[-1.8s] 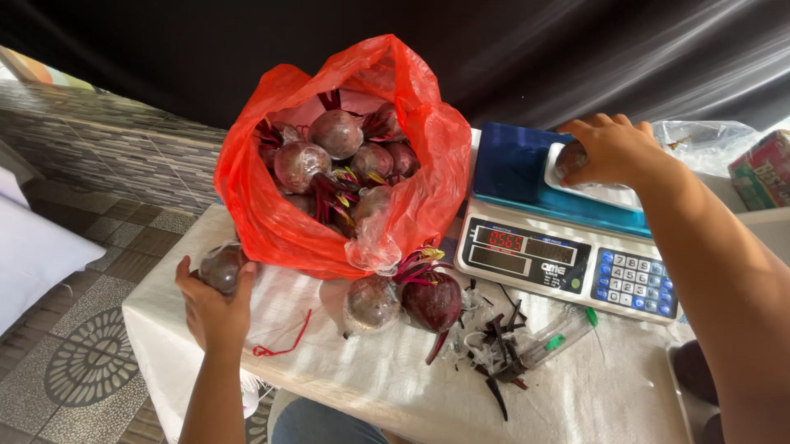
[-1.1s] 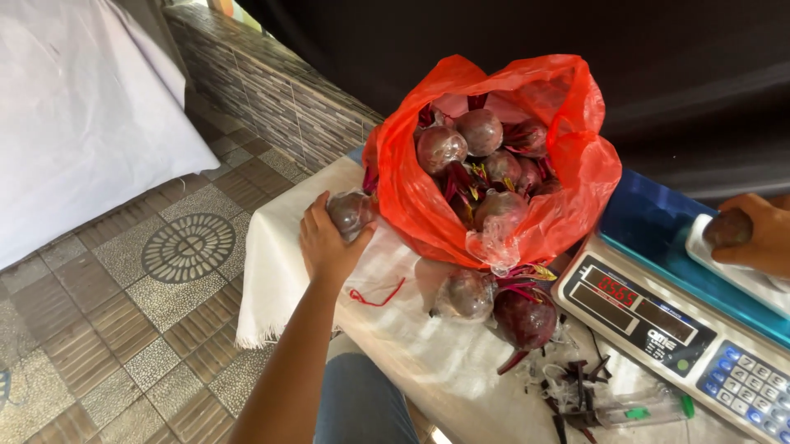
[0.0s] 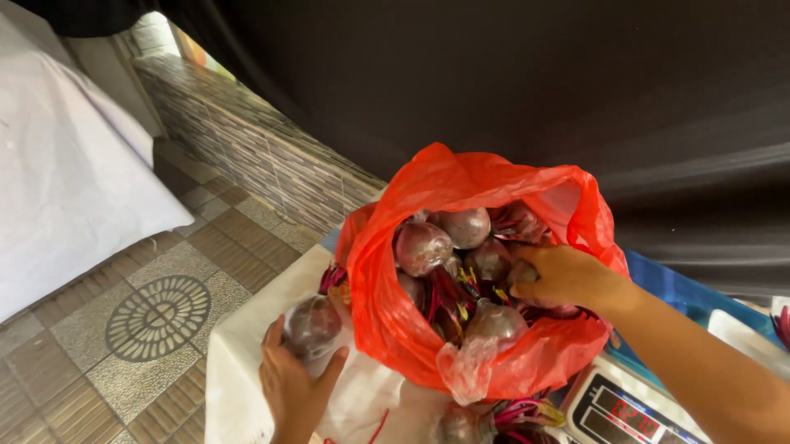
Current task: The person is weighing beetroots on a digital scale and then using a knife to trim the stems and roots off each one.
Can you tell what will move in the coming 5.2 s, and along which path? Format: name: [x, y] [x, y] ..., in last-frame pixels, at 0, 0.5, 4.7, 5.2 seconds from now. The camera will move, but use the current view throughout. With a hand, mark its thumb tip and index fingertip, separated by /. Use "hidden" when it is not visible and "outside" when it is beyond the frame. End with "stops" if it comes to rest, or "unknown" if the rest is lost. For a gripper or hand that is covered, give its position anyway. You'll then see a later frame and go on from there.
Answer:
plastic-wrapped beetroot: hidden hidden [786, 374] outside
left hand: [345, 352]/[279, 319] [338, 344]/[265, 315] [408, 433]/[348, 387] [407, 434]/[349, 390]
right hand: [514, 292]/[508, 250] [451, 242]/[439, 202] [754, 369]/outside outside

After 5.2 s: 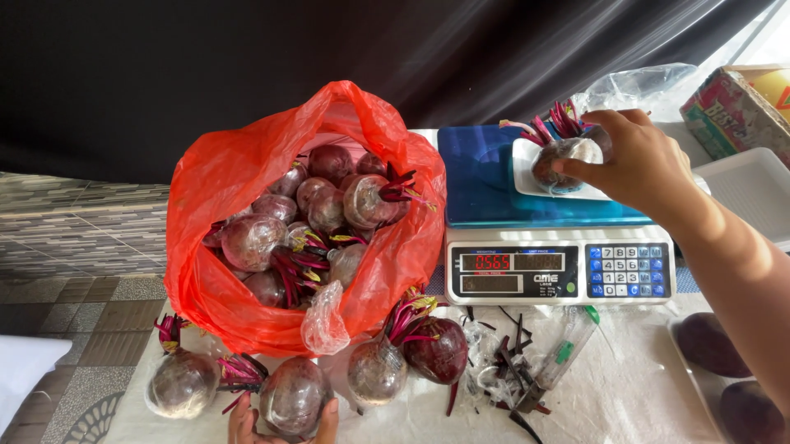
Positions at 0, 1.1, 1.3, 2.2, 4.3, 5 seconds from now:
plastic-wrapped beetroot: [567, 165] [563, 172] [531, 307] hidden [536, 333] [536, 333]
left hand: [331, 403]/[247, 412] [327, 405]/[242, 416] [323, 408]/[245, 418] [238, 257]/[212, 225] unknown
right hand: [557, 162]/[588, 115] [550, 200]/[538, 169] [543, 347]/[511, 279] [321, 204]/[330, 194] [539, 180]/[584, 137] [558, 339]/[571, 281]

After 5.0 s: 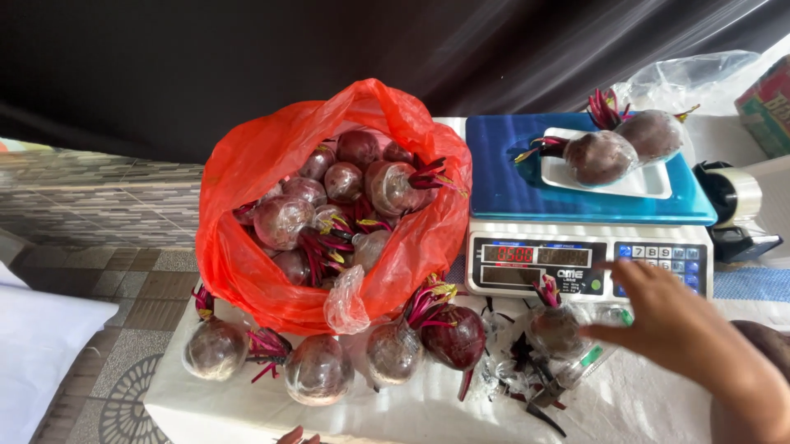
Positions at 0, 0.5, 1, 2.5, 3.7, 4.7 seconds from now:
plastic-wrapped beetroot: [318, 369] [318, 369] [319, 368] [319, 165] [308, 174] [308, 174]
plastic-wrapped beetroot: [559, 331] [556, 328] [359, 229] [343, 195] stops
beetroot with long yellow-tipped stem: [600, 158] [600, 158] [600, 158] [587, 155] [449, 422] [491, 407]
knife with plastic-wrapped green handle: [580, 365] [580, 365] [580, 365] [580, 365] [580, 365] [572, 351]
clear plastic wrap: [604, 160] [604, 160] [604, 160] [592, 158] [451, 427] [493, 413]
right hand: [581, 336]/[599, 278] [543, 355]/[563, 291] [352, 256]/[352, 191] [584, 166]/[606, 114] [487, 329]/[476, 290] [617, 364]/[570, 343]

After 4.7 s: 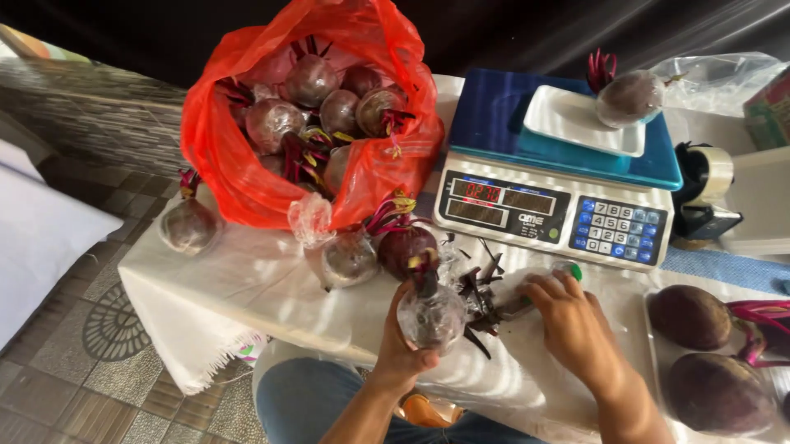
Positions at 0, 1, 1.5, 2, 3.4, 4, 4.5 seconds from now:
beetroot with long yellow-tipped stem: [431, 316] [432, 312] [444, 320] [415, 331] [421, 314] [474, 322] [537, 311]
knife with plastic-wrapped green handle: [525, 296] [511, 318] [515, 350] [555, 337] [486, 392] [521, 339] [566, 335]
clear plastic wrap: [431, 319] [433, 314] [440, 332] [432, 333] [435, 360] [457, 343] [478, 323]
left hand: [435, 358]/[423, 279] [461, 338]/[408, 274] [462, 374]/[424, 286] [404, 377]/[414, 291] [391, 346]/[413, 277] [466, 362]/[438, 289] [438, 319]/[432, 320]
right hand: [563, 309]/[524, 284] [469, 314]/[471, 309] [474, 352]/[471, 378] [514, 347]/[507, 347] [449, 406]/[455, 414] [480, 355]/[483, 293] [579, 308]/[541, 301]

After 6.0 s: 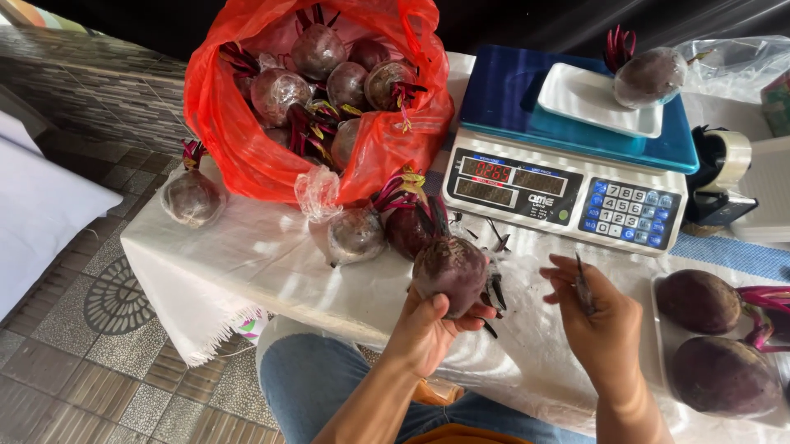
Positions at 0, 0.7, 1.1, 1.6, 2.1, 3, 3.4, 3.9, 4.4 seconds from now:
beetroot with long yellow-tipped stem: [449, 274] [477, 287] [474, 297] [474, 308] [472, 313] [477, 316] [477, 317] [468, 302] [459, 284]
knife with plastic-wrapped green handle: [585, 296] [597, 285] [579, 306] [539, 311] [534, 318] [534, 324] [543, 322] [529, 308] [517, 306]
left hand: [448, 298]/[468, 275] [503, 330]/[469, 258] [450, 297]/[466, 252] [468, 314]/[471, 265] [473, 322]/[474, 272] [498, 348]/[473, 274] [512, 349]/[462, 277] [501, 331]/[451, 265] [474, 311]/[443, 250]
right hand: [558, 281]/[556, 264] [573, 305]/[589, 258] [556, 315]/[555, 284] [543, 316]/[520, 302] [528, 329]/[525, 297] [524, 332]/[530, 316] [529, 327]/[523, 317] [514, 310]/[517, 292] [521, 309]/[497, 297]

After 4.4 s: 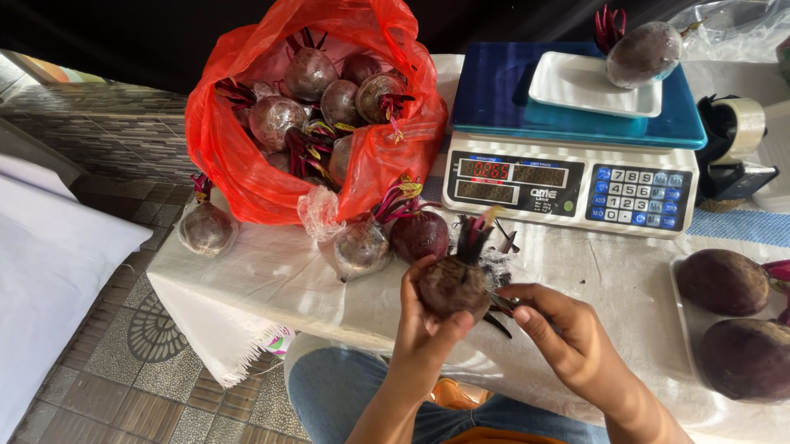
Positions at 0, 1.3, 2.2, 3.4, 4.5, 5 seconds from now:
beetroot with long yellow-tipped stem: [453, 291] [462, 306] [467, 323] [465, 328] [470, 319] [466, 313]
knife with plastic-wrapped green handle: [516, 307] [526, 307] [534, 321] [526, 323] [521, 309] [528, 298]
left hand: [468, 317]/[436, 258] [420, 296]/[483, 289] [485, 356]/[469, 284] [490, 360]/[457, 288] [488, 360]/[463, 282] [475, 341]/[460, 279]
right hand: [518, 311]/[496, 300] [528, 313]/[507, 301] [524, 328]/[517, 310] [519, 329]/[515, 317] [512, 316]/[511, 305] [525, 303]/[516, 288]

